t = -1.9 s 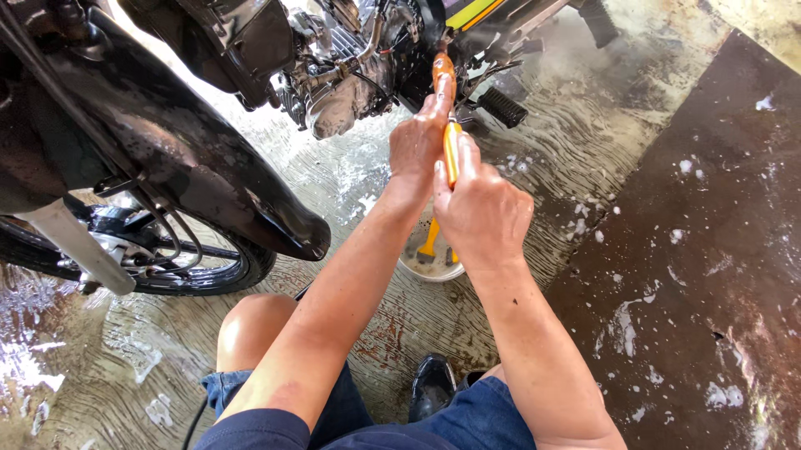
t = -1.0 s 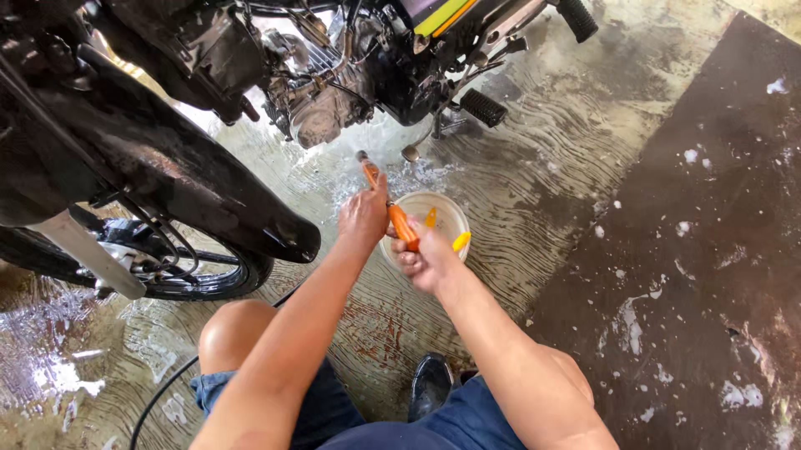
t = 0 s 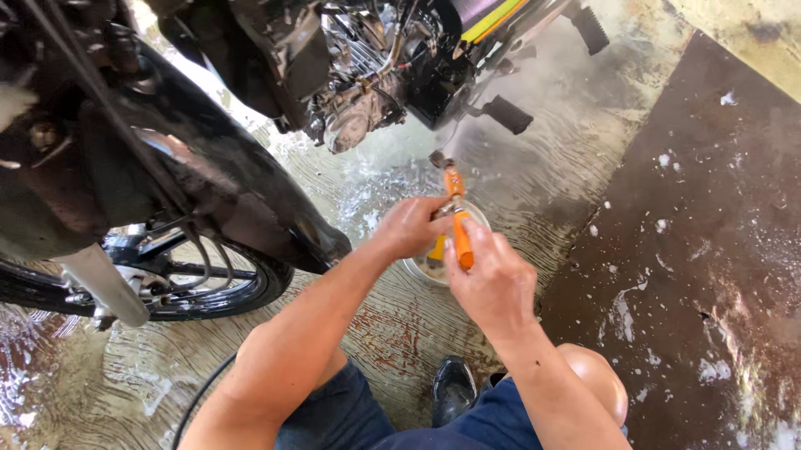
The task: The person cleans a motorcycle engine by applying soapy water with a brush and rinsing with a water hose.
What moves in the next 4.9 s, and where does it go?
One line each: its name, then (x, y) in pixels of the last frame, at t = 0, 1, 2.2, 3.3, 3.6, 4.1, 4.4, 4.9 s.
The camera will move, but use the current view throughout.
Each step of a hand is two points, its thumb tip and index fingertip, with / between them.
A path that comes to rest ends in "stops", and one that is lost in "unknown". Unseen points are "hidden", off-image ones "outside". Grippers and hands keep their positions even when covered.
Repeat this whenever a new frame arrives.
orange hose spray gun: (457, 210) (478, 140) (472, 130) (463, 109) stops
left hand: (456, 220)/(454, 205) (474, 156)/(473, 133) (468, 140)/(463, 112) (453, 124)/(450, 97) stops
right hand: (449, 239)/(466, 218) (462, 222)/(464, 181) (476, 212)/(525, 161) (453, 121)/(465, 91) stops

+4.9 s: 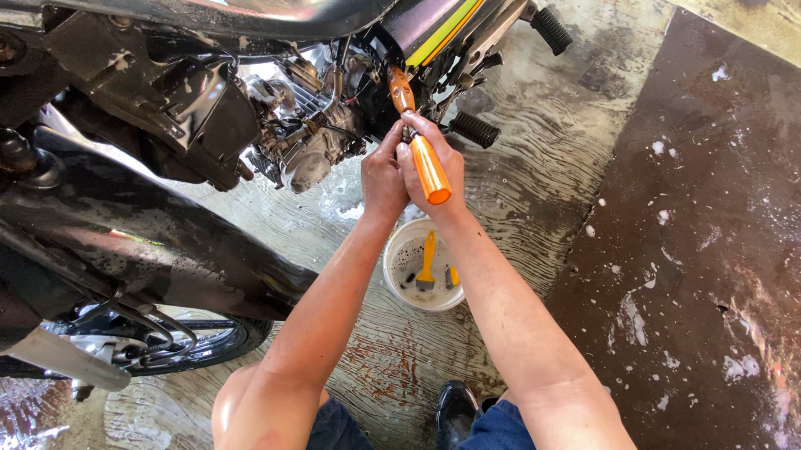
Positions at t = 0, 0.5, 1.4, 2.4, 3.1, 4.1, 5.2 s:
orange hose spray gun: (414, 132) (413, 135) (408, 135) (411, 132) (428, 143) (457, 182) (377, 166)
yellow-handled brush: (427, 262) (427, 262) (427, 262) (427, 262) (427, 262) hidden (414, 276)
left hand: (409, 146)/(400, 119) (405, 149)/(398, 120) (404, 150)/(395, 121) (405, 148)/(398, 119) (423, 159)/(414, 128) (454, 195)/(457, 167) (376, 185)/(386, 162)
right hand: (403, 149)/(409, 116) (400, 152)/(406, 117) (394, 152)/(402, 118) (396, 151)/(405, 116) (416, 159)/(422, 125) (421, 196)/(445, 168) (421, 262)/(420, 258)

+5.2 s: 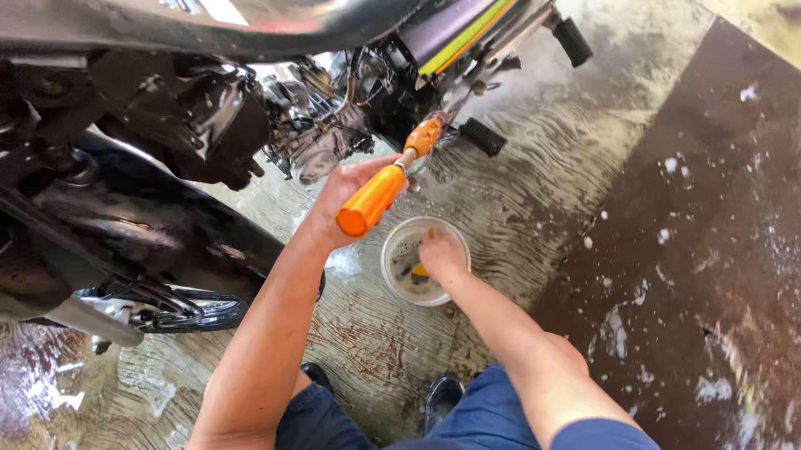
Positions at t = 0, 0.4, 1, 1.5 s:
orange hose spray gun: (398, 169) (339, 167) (335, 166) (363, 173)
yellow-handled brush: (422, 266) (424, 245) (422, 246) (438, 241)
left hand: (394, 188)/(408, 165) (352, 182)/(355, 152) (348, 184)/(352, 155) (368, 189)/(364, 158)
right hand: (431, 253)/(431, 249) (442, 240)/(443, 233) (432, 247)/(435, 239) (450, 249)/(453, 248)

